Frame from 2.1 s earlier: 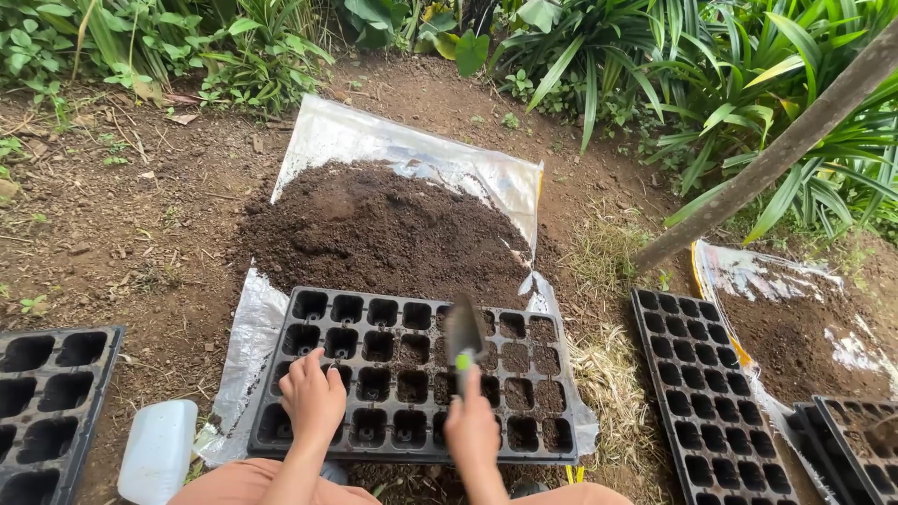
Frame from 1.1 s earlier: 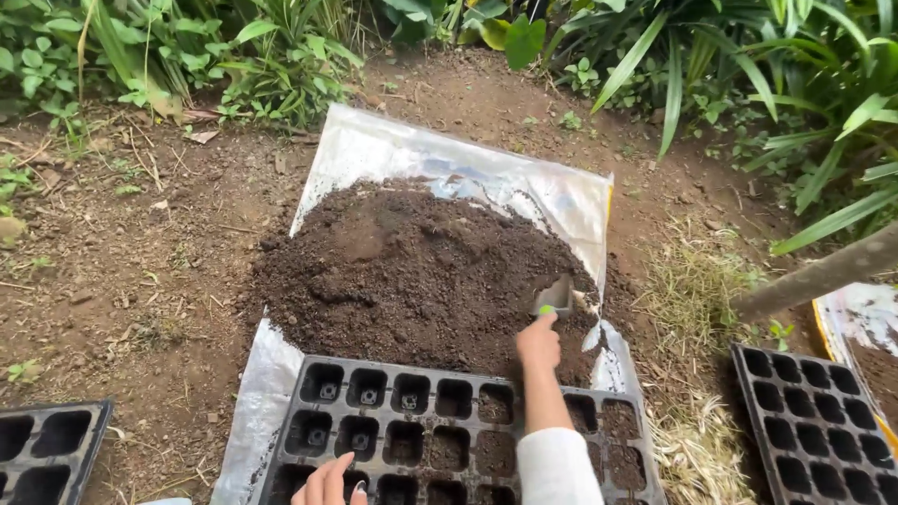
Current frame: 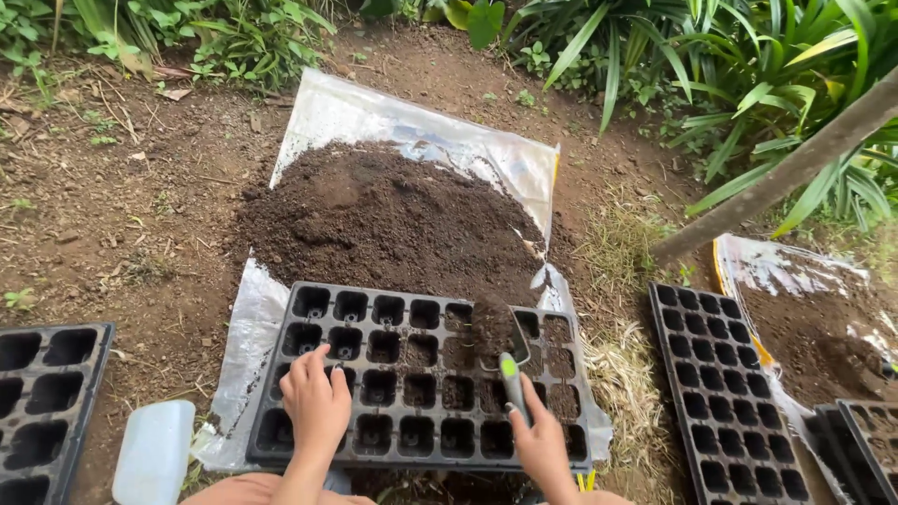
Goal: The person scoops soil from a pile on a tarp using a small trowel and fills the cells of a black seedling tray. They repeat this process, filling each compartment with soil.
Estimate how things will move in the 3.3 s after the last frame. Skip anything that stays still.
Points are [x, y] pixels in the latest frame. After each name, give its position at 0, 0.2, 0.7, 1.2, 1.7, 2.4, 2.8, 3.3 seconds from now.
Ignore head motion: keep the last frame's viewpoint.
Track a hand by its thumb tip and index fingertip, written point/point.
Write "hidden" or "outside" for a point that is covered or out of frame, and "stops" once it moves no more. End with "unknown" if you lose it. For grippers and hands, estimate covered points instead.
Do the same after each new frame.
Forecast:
small metal trowel with grey and green handle: [505, 356] [494, 373] [494, 421] [482, 435] [486, 427] [440, 367] [521, 355] [469, 352]
right hand: [514, 412]/[521, 372] [496, 430]/[511, 390] [484, 496]/[505, 450] outside/[488, 462] outside/[495, 458] [438, 435]/[452, 386] [504, 402]/[529, 371] [465, 414]/[482, 369]

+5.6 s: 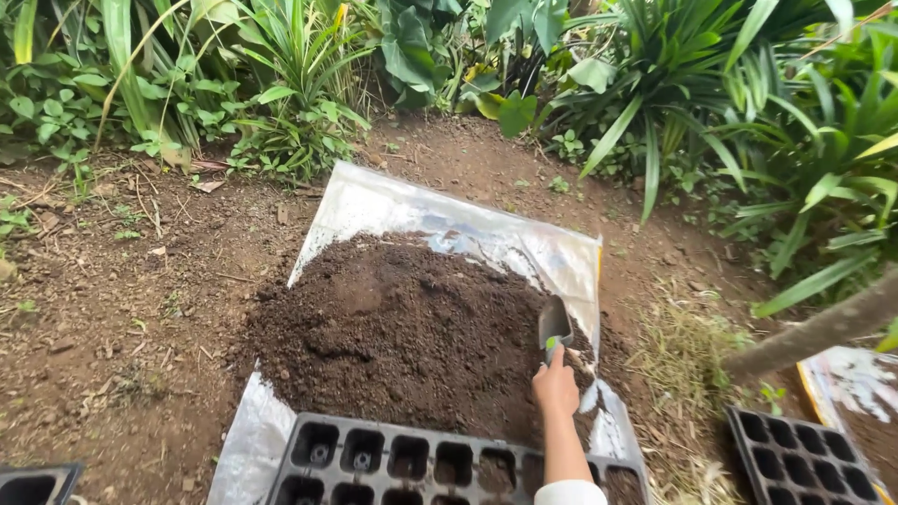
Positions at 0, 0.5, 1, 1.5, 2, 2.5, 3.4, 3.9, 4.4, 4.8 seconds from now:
small metal trowel with grey and green handle: [553, 334] [495, 324] [499, 338] outside outside outside outside outside outside outside
right hand: [545, 366]/[561, 346] [493, 350]/[505, 335] [514, 376]/[514, 352] outside outside outside outside outside outside outside

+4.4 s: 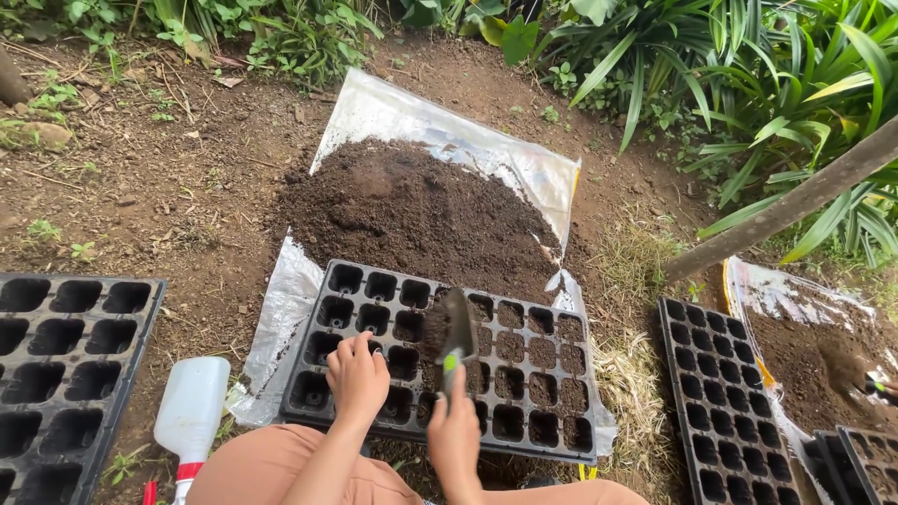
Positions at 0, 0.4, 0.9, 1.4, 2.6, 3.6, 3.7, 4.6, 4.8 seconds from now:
small metal trowel with grey and green handle: [456, 342] [501, 332] [428, 318] [545, 380] [450, 231] [538, 370] [542, 376] [499, 388] [528, 397]
left hand: [375, 356]/[370, 336] [373, 357]/[367, 337] [372, 357]/[368, 339] [375, 355]/[372, 337] [368, 367]/[364, 356] [369, 356]/[368, 342] [366, 355]/[364, 339] stops
right hand: [441, 400]/[465, 367] [488, 381]/[514, 348] [429, 371]/[443, 333] [526, 432]/[553, 404] [453, 246]/[459, 240] [573, 418]/[561, 391] [577, 424]/[569, 396] [518, 450]/[524, 413] [542, 465]/[552, 429]

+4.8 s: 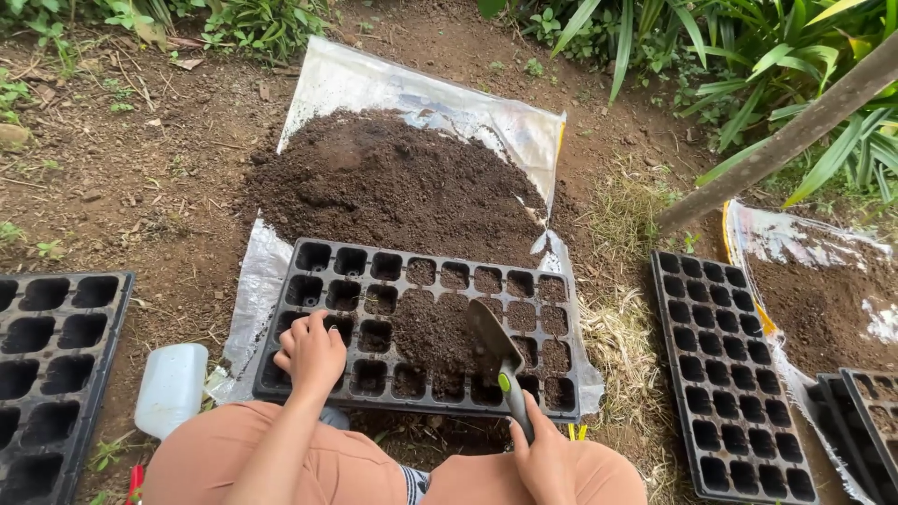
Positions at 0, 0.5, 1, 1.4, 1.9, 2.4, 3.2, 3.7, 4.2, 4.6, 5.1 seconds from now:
small metal trowel with grey and green handle: [501, 359] [487, 349] [416, 354] [539, 361] [483, 368] [522, 335] [416, 323] [430, 362] [495, 335] [542, 338] [389, 323]
right hand: [515, 424]/[526, 389] [490, 409]/[498, 406] [417, 410]/[429, 419] [525, 413]/[537, 419] [463, 418]/[464, 422] [514, 379]/[514, 388] [414, 375]/[418, 378] [413, 417]/[421, 423] [491, 383]/[491, 390] [528, 374]/[529, 381] [391, 374]/[402, 382]

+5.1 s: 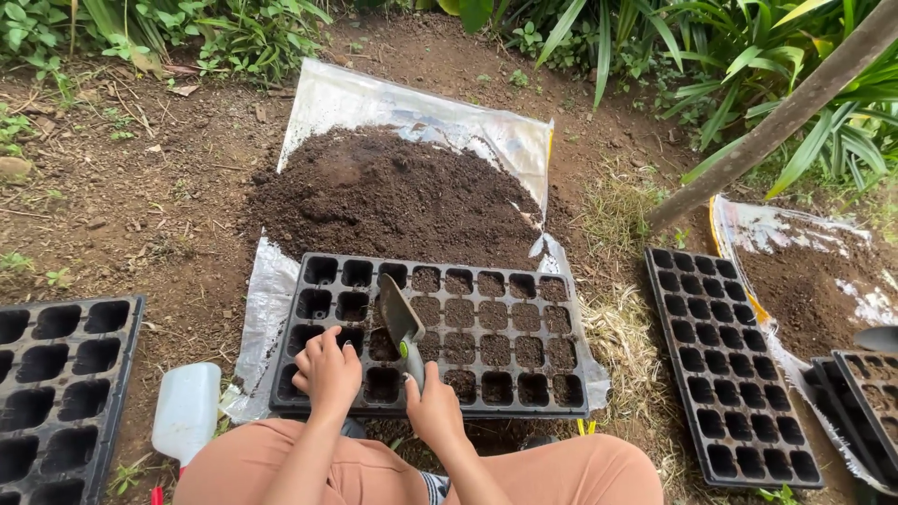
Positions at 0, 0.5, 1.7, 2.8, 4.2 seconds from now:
small metal trowel with grey and green handle: [403, 330] [414, 314] [549, 327] [475, 340] [448, 213]
left hand: [346, 349]/[339, 332] [349, 345]/[344, 330] [358, 317]/[363, 301] [440, 334]/[439, 345] [242, 322]/[208, 296]
right hand: [408, 379]/[418, 386] [420, 367]/[429, 369] [560, 374]/[539, 374] [501, 392]/[493, 395] [456, 231]/[455, 228]

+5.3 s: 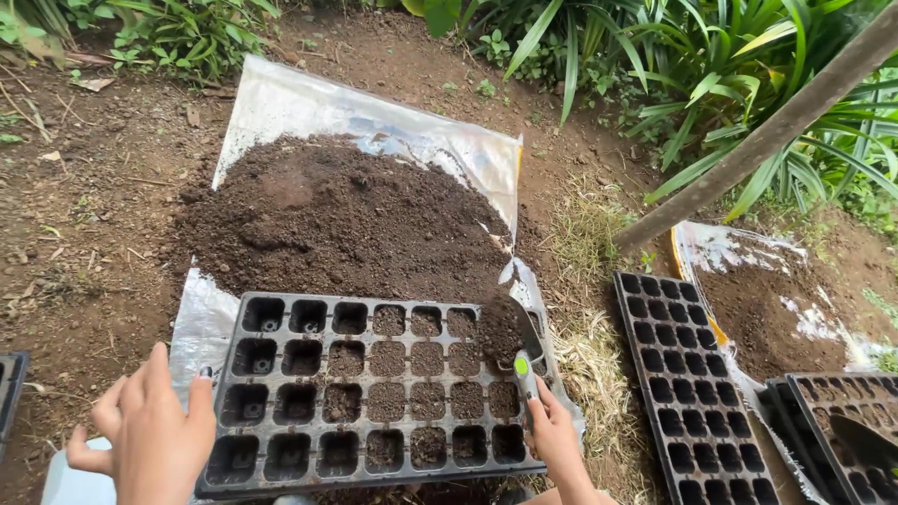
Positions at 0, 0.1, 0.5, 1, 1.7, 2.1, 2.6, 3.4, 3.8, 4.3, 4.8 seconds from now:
small metal trowel with grey and green handle: [519, 352] [510, 355] [467, 347] [425, 339] [473, 355] [547, 347] [489, 343] [408, 341] [438, 332] [398, 371] [446, 353]
left hand: [195, 379]/[164, 356] [195, 381]/[163, 354] [197, 377]/[166, 351] [196, 380]/[165, 351] [196, 379]/[168, 351] [195, 380]/[167, 353] [201, 377]/[174, 351] [196, 379]/[170, 351] [197, 380]/[170, 351] [206, 378]/[181, 349] [210, 379]/[185, 351]
right hand: [532, 399]/[533, 374] [520, 405]/[526, 376] [478, 398]/[479, 370] [438, 395]/[442, 364] [491, 410]/[493, 374] [549, 393]/[557, 368] [483, 395]/[497, 369] [404, 400]/[419, 368] [439, 385]/[453, 355] [379, 439]/[404, 402] [444, 408]/[457, 375]

